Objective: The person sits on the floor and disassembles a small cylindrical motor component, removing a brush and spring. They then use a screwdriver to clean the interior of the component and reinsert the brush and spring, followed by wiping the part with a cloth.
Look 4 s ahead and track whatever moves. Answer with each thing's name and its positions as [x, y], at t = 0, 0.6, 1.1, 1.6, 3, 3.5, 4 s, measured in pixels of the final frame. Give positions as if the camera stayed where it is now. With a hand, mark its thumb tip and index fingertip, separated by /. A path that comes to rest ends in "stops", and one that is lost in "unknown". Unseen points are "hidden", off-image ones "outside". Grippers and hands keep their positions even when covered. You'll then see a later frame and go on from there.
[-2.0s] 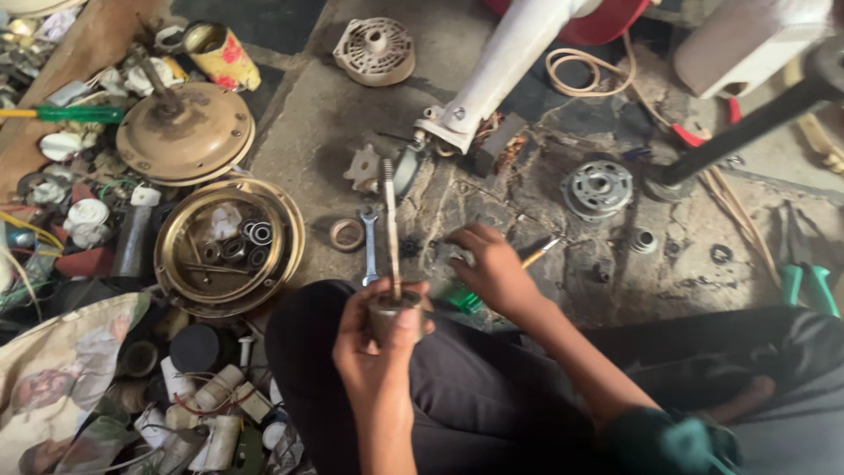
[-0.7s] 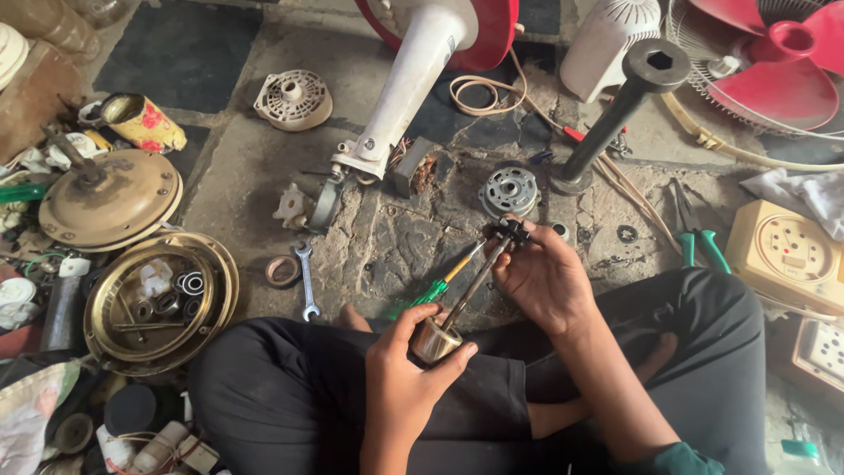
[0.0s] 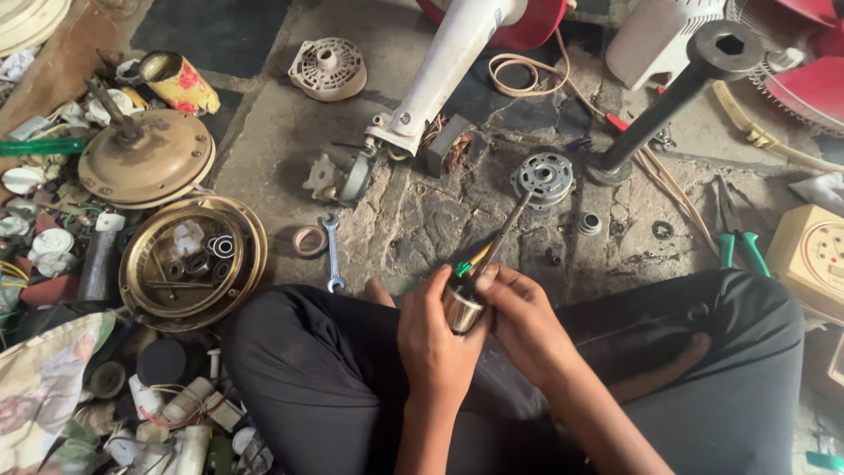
metal motor rotor with shaft: [464, 305] [478, 308] [491, 315] [501, 322] [493, 311] [492, 310] [472, 301]
black plastic spacer ring: [472, 282] [485, 293] [498, 302] [509, 310] [501, 297] [499, 297] [476, 287]
left hand: [486, 302]/[447, 266] [499, 305]/[478, 278] [514, 315]/[492, 291] [518, 326]/[504, 297] [513, 319]/[487, 280] [512, 314]/[483, 275] [497, 297]/[468, 271]
right hand: [491, 282]/[477, 282] [526, 283]/[529, 269] [525, 289]/[517, 278] [591, 245]/[586, 240] [519, 295]/[519, 265] [544, 281]/[540, 252] [524, 286]/[520, 264]

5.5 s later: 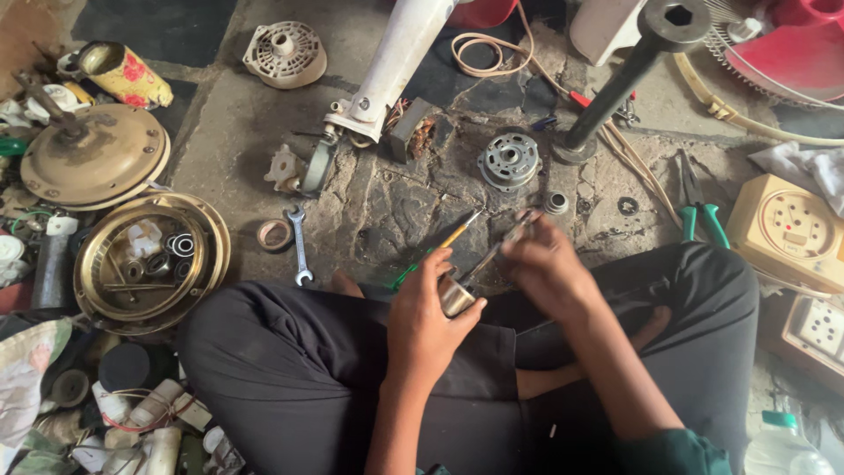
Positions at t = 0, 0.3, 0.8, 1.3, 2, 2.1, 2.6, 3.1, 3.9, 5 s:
metal motor rotor with shaft: [456, 294] [454, 289] [458, 290] [449, 286] [453, 288] [453, 288] [459, 299] [447, 294] [453, 300] [416, 276]
green-handled screwdriver: [439, 247] [439, 247] [439, 247] [416, 226] [417, 236] stops
black plastic spacer ring: [464, 282] [461, 275] [461, 277] [452, 271] [459, 273] [460, 273] [466, 286] [452, 279] [461, 288] [420, 264]
left hand: [480, 300]/[445, 250] [477, 292]/[443, 248] [480, 287]/[455, 258] [476, 283]/[436, 250] [476, 287]/[451, 255] [477, 290]/[453, 256] [479, 302]/[462, 269] [466, 294]/[447, 266] [475, 304]/[458, 270] [437, 272]/[417, 246]
right hand: [506, 246]/[510, 221] [487, 261]/[479, 238] [415, 238]/[416, 223] [365, 237]/[366, 217] [482, 259]/[472, 251] [477, 262]/[471, 258] [543, 207]/[535, 205] [495, 237]/[493, 223] [537, 220]/[537, 204] [585, 218]/[498, 199]

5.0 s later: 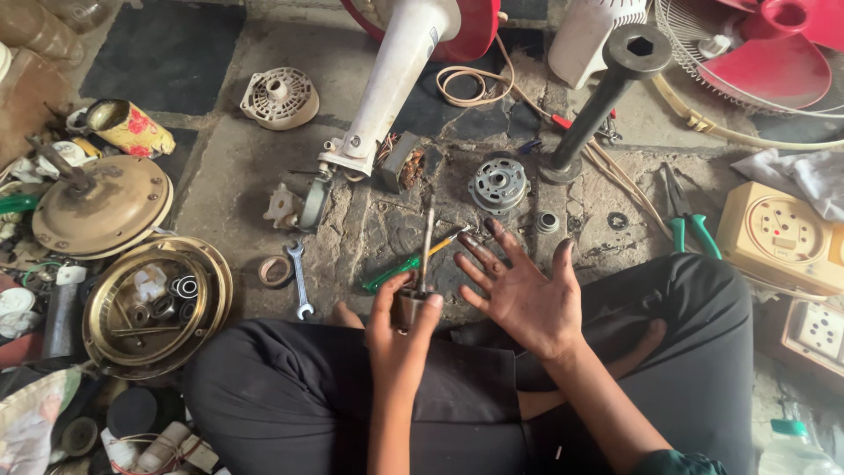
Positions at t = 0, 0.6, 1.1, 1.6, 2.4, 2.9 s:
metal motor rotor with shaft: [415, 303] [414, 306] [430, 242] [424, 247] [434, 251] [442, 254]
white cloth rag: [794, 175] [794, 175] [794, 175] [813, 181] [460, 289] [456, 321]
left hand: [434, 299]/[414, 273] [411, 293]/[411, 271] [439, 246]/[428, 236] [448, 272]/[432, 238] [444, 273]/[469, 253] [412, 269]/[429, 259]
right hand: [574, 238]/[489, 223] [565, 242]/[480, 231] [633, 243]/[576, 213] [828, 177]/outside [470, 293]/[472, 235] [457, 375]/[445, 354]

